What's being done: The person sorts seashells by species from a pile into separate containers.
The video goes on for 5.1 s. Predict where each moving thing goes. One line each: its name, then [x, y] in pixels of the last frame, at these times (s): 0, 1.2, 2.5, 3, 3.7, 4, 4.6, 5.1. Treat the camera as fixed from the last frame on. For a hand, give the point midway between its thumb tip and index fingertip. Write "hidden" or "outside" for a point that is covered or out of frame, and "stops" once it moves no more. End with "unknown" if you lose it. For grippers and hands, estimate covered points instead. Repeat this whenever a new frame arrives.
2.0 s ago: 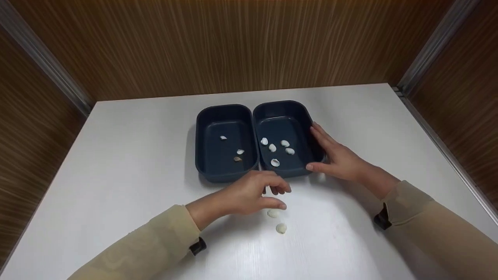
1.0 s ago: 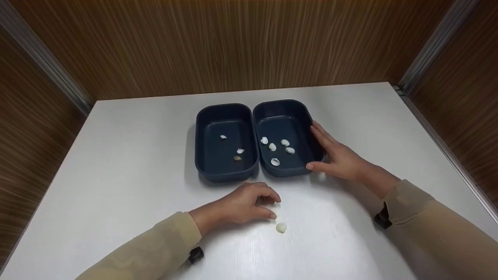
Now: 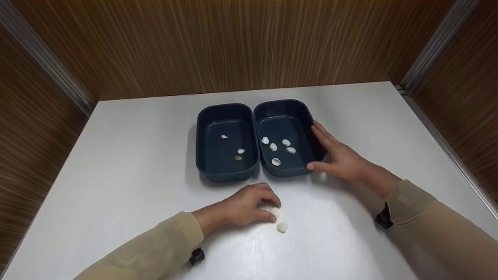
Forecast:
white seashell: [274, 212] [275, 212] [274, 211] [273, 208] [272, 205] [272, 199] [275, 168] [276, 140]
left hand: [282, 211] [280, 212] [279, 211] [280, 211] [278, 206] [280, 200] [283, 170] [282, 142]

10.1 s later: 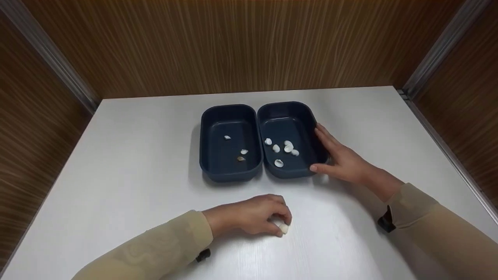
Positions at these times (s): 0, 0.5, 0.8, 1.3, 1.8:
white seashell: [284, 228] [283, 227] [283, 224] [283, 216] [284, 174]
left hand: [289, 228] [288, 226] [287, 223] [287, 214] [290, 172]

